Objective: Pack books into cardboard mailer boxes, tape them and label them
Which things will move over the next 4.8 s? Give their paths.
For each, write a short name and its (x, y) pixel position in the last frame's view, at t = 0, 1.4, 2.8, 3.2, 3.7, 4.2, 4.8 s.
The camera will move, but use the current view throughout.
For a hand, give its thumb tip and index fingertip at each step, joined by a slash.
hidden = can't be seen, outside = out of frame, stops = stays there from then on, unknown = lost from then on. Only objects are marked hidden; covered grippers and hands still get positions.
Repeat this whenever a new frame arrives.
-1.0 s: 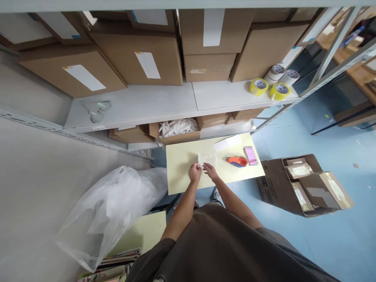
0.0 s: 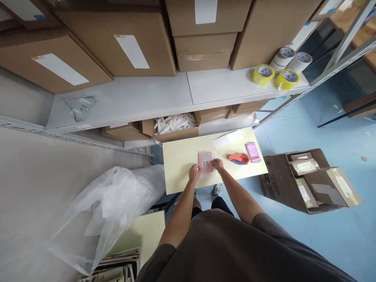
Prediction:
small pink book: (205, 161) (205, 161) (170, 151) (169, 151) (176, 153) stops
left hand: (199, 168)/(200, 165) (202, 165)/(201, 165) (169, 157)/(163, 153) (169, 158)/(164, 152) (163, 164)/(159, 156) (135, 255)/(123, 252) outside

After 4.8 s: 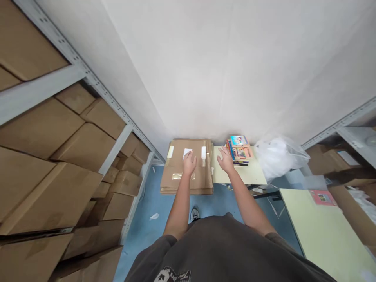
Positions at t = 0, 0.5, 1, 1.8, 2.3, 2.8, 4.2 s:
cardboard mailer box with white labels: hidden hidden hidden (212, 163) (208, 160) (224, 145) (326, 193)
flattened cardboard box with tape strips: (187, 164) (186, 163) (183, 164) (189, 162) (181, 162) (183, 161) (215, 160)
left hand: (195, 157)/(194, 151) (172, 172)/(168, 167) (165, 175)/(162, 174) (174, 173)/(173, 170) (166, 175)/(164, 173) (170, 172)/(168, 169) (279, 175)/(274, 169)
right hand: (219, 156)/(218, 148) (199, 174)/(200, 168) (195, 175)/(194, 169) (215, 167)/(215, 164) (218, 164)/(220, 164) (241, 159)/(245, 156) (372, 260)/outside

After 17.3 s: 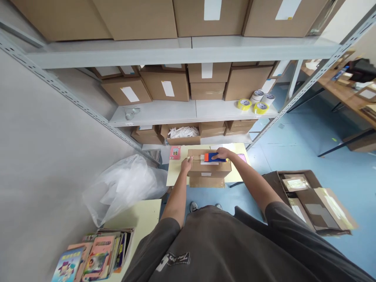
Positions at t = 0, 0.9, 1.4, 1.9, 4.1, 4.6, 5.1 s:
cardboard mailer box with white labels: (209, 165) (211, 164) (211, 164) (210, 164) (202, 149) stops
orange and blue tape dispenser: (213, 157) (235, 165) (236, 168) (235, 171) stops
left hand: (192, 157)/(192, 160) (192, 157)/(191, 159) (192, 157)/(191, 159) (193, 156)/(193, 160) (196, 164)/(187, 156) (185, 147)/(186, 141) (197, 160)/(193, 154)
right hand: (212, 159)/(218, 158) (233, 166)/(237, 166) (233, 173)/(233, 171) (229, 158)/(227, 160) (219, 165)/(220, 157) (222, 146)/(218, 144) (217, 155)/(219, 142)

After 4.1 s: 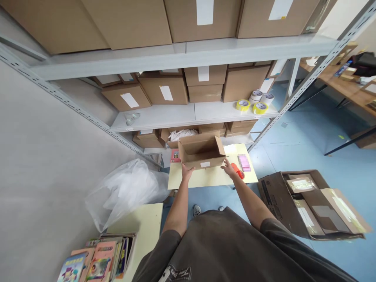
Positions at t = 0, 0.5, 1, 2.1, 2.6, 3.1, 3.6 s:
cardboard mailer box with white labels: (201, 151) (202, 150) (202, 150) (205, 150) (207, 152) (211, 151) (210, 151)
left hand: (196, 167)/(187, 158) (184, 150)/(184, 144) (197, 163)/(193, 157) (195, 167)/(192, 166) (196, 166)/(193, 164) (198, 167)/(197, 159) (166, 154)/(168, 150)
right hand: (219, 167)/(220, 159) (221, 148)/(217, 146) (217, 157)/(219, 143) (214, 148)/(215, 137) (215, 149)/(215, 140) (212, 147)/(213, 137) (177, 149)/(177, 140)

